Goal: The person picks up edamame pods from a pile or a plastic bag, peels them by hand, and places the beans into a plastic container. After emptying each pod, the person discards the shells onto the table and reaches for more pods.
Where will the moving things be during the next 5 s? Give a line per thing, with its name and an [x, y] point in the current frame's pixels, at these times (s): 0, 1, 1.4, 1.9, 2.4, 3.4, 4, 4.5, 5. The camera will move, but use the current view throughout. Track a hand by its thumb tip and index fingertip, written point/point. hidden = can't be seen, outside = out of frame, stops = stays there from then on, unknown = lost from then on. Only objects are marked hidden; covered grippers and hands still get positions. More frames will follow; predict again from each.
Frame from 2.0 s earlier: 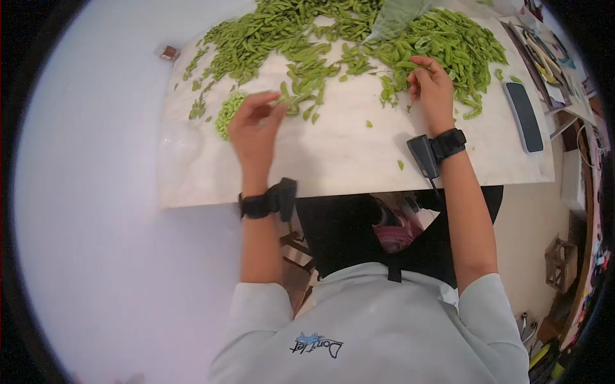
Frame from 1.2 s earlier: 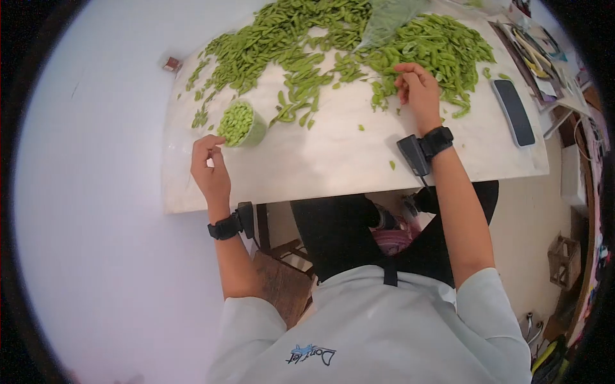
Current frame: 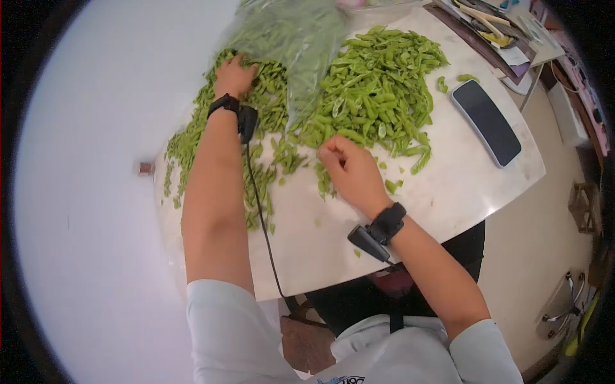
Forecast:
long green edamame pod: hidden hidden hidden hidden hidden [273, 138] [289, 160] [292, 169] [289, 179]
handful of green edamame pods: [240, 65] [270, 121] [253, 141] [258, 142] stops
left hand: [254, 65]/[241, 54] [275, 114]/[271, 114] [244, 135]/[235, 122] [232, 172]/[231, 167] [267, 171]/[260, 163] [287, 151]/[287, 145] [300, 164]/[305, 155] [304, 177]/[307, 169] [304, 181]/[305, 182]
right hand: [325, 153]/[327, 154] [325, 155]/[327, 156] [323, 158]/[326, 157] [325, 158]/[328, 158] [324, 158]/[327, 161] [322, 157]/[326, 164] [313, 167]/[320, 181] [305, 181]/[310, 194] [309, 186]/[321, 198]

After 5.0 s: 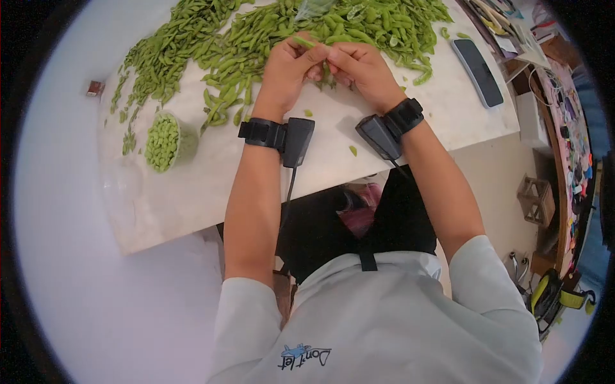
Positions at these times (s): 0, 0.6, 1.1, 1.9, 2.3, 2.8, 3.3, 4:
long green edamame pod: [306, 44] [321, 47] [318, 51] [319, 52] [319, 35] [321, 41] stops
left hand: [325, 48]/[321, 54] [314, 34]/[321, 41] [316, 38]/[313, 52] [318, 40]/[314, 53] [314, 38]/[327, 34] [312, 40]/[326, 33] [313, 41]/[328, 36] [315, 48]/[331, 44]
right hand: [330, 53]/[333, 74] [331, 50]/[326, 68] [329, 49]/[324, 55] [327, 53]/[325, 57] [334, 44]/[330, 46] [330, 46]/[322, 56] [331, 46]/[323, 57] [329, 52]/[328, 67]

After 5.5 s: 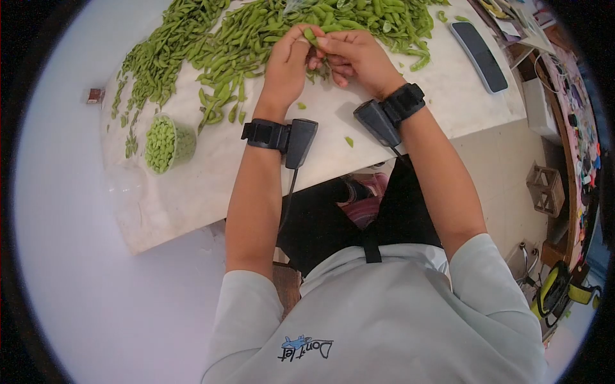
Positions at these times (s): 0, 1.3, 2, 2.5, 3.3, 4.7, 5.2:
long green edamame pod: [311, 37] [313, 32] [323, 42] [322, 37] [325, 43] stops
shelled edamame bean: hidden hidden hidden hidden [316, 39] [169, 161] hidden
left hand: [306, 41]/[323, 33] [303, 29]/[316, 33] [309, 35]/[315, 43] [310, 38]/[319, 36] [315, 43]/[317, 33] [170, 167]/[165, 159] [232, 103]/[232, 90]
right hand: [321, 41]/[322, 61] [324, 32]/[317, 51] [328, 34]/[327, 59] [329, 31]/[331, 55] [329, 32]/[334, 54] stops

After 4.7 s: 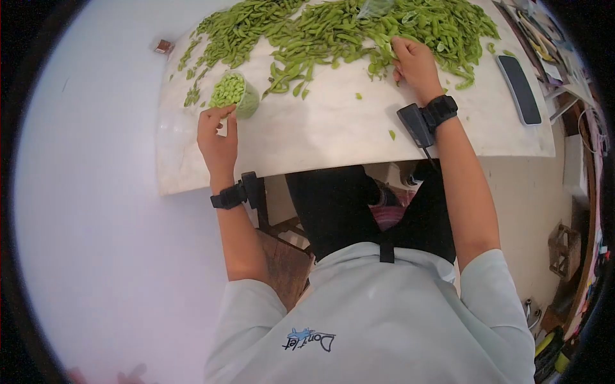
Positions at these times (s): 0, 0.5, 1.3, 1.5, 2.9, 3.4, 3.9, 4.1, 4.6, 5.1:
shelled edamame bean: hidden hidden [345, 35] [263, 83] hidden hidden hidden hidden hidden hidden
shelled edamame bean: hidden hidden hidden hidden [385, 48] [392, 49] [389, 51] [387, 52] [385, 52] [321, 44]
left hand: [233, 114]/[231, 106] [305, 74]/[308, 63] [348, 40]/[340, 33] [263, 87]/[253, 83] [382, 53]/[378, 44] [390, 53]/[387, 46] [385, 56]/[382, 50] [387, 58]/[382, 52] [387, 57]/[380, 52] [325, 47]/[318, 39]
right hand: [394, 40]/[395, 59] [392, 40]/[396, 60] [391, 39]/[391, 57] [390, 39]/[389, 57] [392, 40]/[395, 58] [392, 39]/[388, 33] [389, 39]/[387, 36] stops

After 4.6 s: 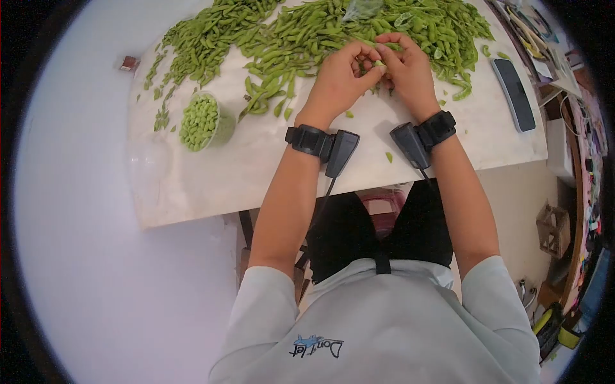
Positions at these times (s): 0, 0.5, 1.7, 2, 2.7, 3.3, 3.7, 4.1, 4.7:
small heap of edamame shells: [369, 76] [369, 76] [369, 76] [369, 76] [364, 82] [369, 77] [397, 32] hidden hidden
shelled edamame bean: [380, 63] [310, 61] hidden hidden hidden hidden hidden hidden hidden
left hand: [383, 70]/[374, 63] [316, 65]/[305, 54] [304, 62]/[303, 53] [335, 35]/[335, 27] [328, 30]/[329, 25] [315, 27]/[312, 15] [327, 28]/[320, 19] [333, 37]/[331, 31] [332, 37]/[330, 33]
right hand: [380, 48]/[378, 44] [382, 48]/[380, 47] [406, 39]/[391, 40] [412, 36]/[398, 37] [372, 64]/[368, 56] [360, 74]/[349, 68] [393, 33]/[388, 22] [399, 39]/[388, 28] [386, 50]/[382, 35]

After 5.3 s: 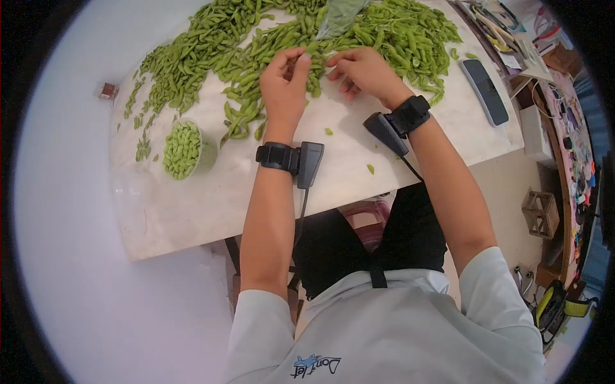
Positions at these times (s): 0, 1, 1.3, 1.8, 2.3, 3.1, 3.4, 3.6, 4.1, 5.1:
short green edamame pod: [332, 73] [326, 70] [326, 72] [329, 64] [328, 66] [330, 67] [330, 67] [332, 68] [335, 75] [407, 35]
left hand: [306, 56]/[305, 51] [328, 75]/[327, 65] [322, 71]/[322, 69] [325, 63]/[324, 75] [325, 62]/[328, 66] [329, 70]/[328, 57] [327, 72]/[329, 61] [330, 71]/[332, 61] [329, 71]/[334, 61] [316, 63]/[318, 55]
right hand: [337, 64]/[328, 65] [338, 72]/[344, 91] [334, 72]/[339, 90] [338, 72]/[339, 74] [340, 68]/[343, 79] [341, 67]/[347, 83] [339, 68]/[345, 81] [340, 70]/[349, 83] [343, 67]/[345, 81] [412, 39]/[407, 52]

